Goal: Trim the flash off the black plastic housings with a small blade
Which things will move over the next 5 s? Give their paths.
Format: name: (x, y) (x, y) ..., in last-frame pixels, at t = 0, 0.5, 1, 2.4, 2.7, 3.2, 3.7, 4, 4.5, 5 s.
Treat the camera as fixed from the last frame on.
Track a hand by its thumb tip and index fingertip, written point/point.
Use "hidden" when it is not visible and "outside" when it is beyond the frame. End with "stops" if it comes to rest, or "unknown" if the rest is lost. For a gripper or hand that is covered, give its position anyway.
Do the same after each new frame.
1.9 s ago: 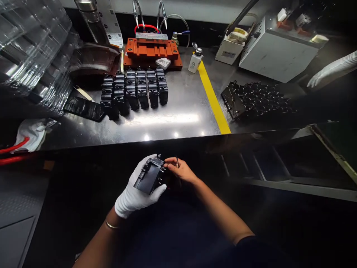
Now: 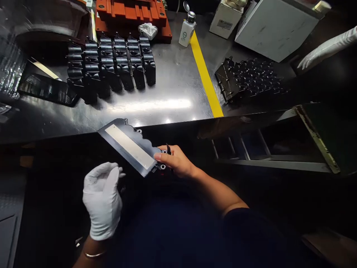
black plastic housing: (134, 147) (134, 156) (152, 166) (148, 186) (146, 182) (146, 181) (146, 179) (146, 179) (147, 176) (147, 173)
slim silver utility knife: (168, 150) (163, 154) (176, 161) hidden (160, 164) (159, 166) (159, 166) (158, 167) (173, 161) (172, 155)
left hand: (120, 165)/(114, 159) (134, 159)/(137, 158) (136, 162)/(140, 162) (145, 166)/(145, 173) (140, 164)/(140, 172) (142, 164)/(142, 171) (142, 162)/(141, 166) (143, 161)/(142, 166) (143, 160)/(141, 167) (139, 154)/(135, 169)
right hand: (150, 156)/(157, 163) (153, 152)/(155, 169) (154, 181)/(151, 158) (159, 161)/(151, 160) (158, 163)/(159, 171) (157, 167)/(164, 175) (158, 165)/(161, 173) (158, 166)/(167, 174) (153, 188)/(172, 174) (150, 179)/(164, 166)

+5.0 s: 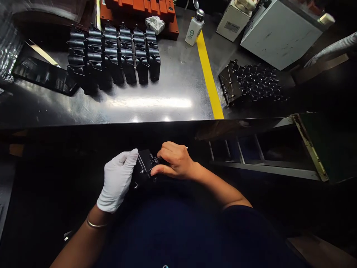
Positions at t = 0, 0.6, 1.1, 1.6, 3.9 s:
left hand: (139, 150)/(133, 165) (139, 143)/(143, 154) (139, 145)/(141, 158) (135, 145)/(139, 156) (153, 151)/(151, 152)
right hand: (149, 176)/(163, 164) (160, 150)/(160, 155) (156, 152)/(158, 156) (156, 159)/(156, 164) (228, 92)/(231, 93)

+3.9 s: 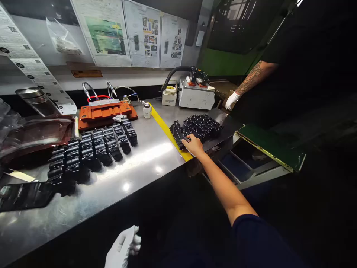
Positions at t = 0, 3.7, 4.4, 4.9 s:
black plastic housing: (179, 135) (170, 140) stops
beige zippered fabric bag: hidden (212, 206) outside (130, 261)
left hand: (137, 229)/(138, 229) (171, 218)/(165, 196) outside outside
right hand: (183, 140)/(186, 138) (222, 208)/(225, 207) outside/(146, 266) outside

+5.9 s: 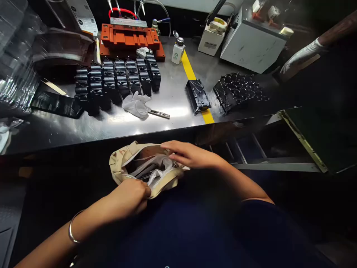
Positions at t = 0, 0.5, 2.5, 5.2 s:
left hand: (145, 195)/(142, 200) (146, 174)/(148, 176) unknown
right hand: (174, 154)/(165, 148) (192, 167)/(185, 158) (159, 204)/(160, 195) (156, 177)/(155, 179)

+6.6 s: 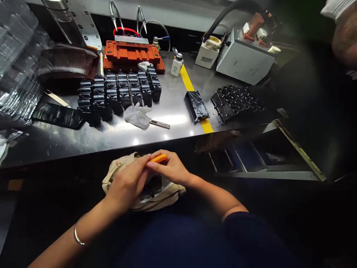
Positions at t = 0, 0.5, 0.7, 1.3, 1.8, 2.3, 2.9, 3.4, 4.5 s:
yellow utility knife: (156, 159) (151, 143) (143, 140) (138, 139) (138, 142) stops
small yellow knife end cap: (164, 157) (158, 142) (161, 135) (162, 133) stops
left hand: (146, 168)/(149, 156) (153, 146)/(151, 150) (145, 143)/(139, 149) (138, 140)/(137, 138) (139, 145)/(138, 143) (140, 146)/(139, 147) (138, 146)/(139, 144) (138, 147)/(141, 143) (139, 146)/(144, 145)
right hand: (147, 165)/(149, 161) (156, 144)/(153, 143) (161, 137)/(160, 136) (160, 135)/(158, 131) (147, 144)/(147, 144) (147, 144)/(150, 147) (152, 143)/(151, 146) (151, 145)/(150, 148) (157, 138)/(156, 142)

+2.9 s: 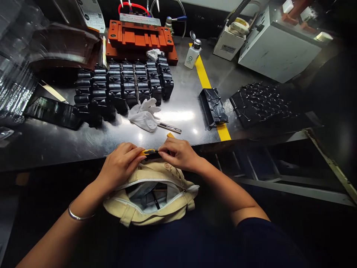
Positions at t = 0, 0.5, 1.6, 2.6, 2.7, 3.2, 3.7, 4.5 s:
yellow utility knife: (145, 152) (146, 154) (143, 154) (132, 150) (135, 151) (141, 142) (125, 135) (126, 134)
thin steel knife blade: (156, 151) (156, 153) (159, 149) (170, 132) (170, 133) (183, 125) (182, 124) (182, 122)
left hand: (143, 156)/(145, 152) (143, 156)/(146, 152) (145, 157)/(150, 155) (141, 154)/(138, 151) (142, 154)/(138, 151) (139, 146)/(145, 140) (133, 136)/(128, 132) (133, 136)/(134, 134)
right hand: (159, 153)/(158, 155) (158, 155)/(157, 157) (168, 149)/(166, 154) (182, 129)/(183, 133) (184, 129)/(184, 133) (190, 133)/(187, 132) (191, 131)/(188, 130) (189, 130)/(184, 129)

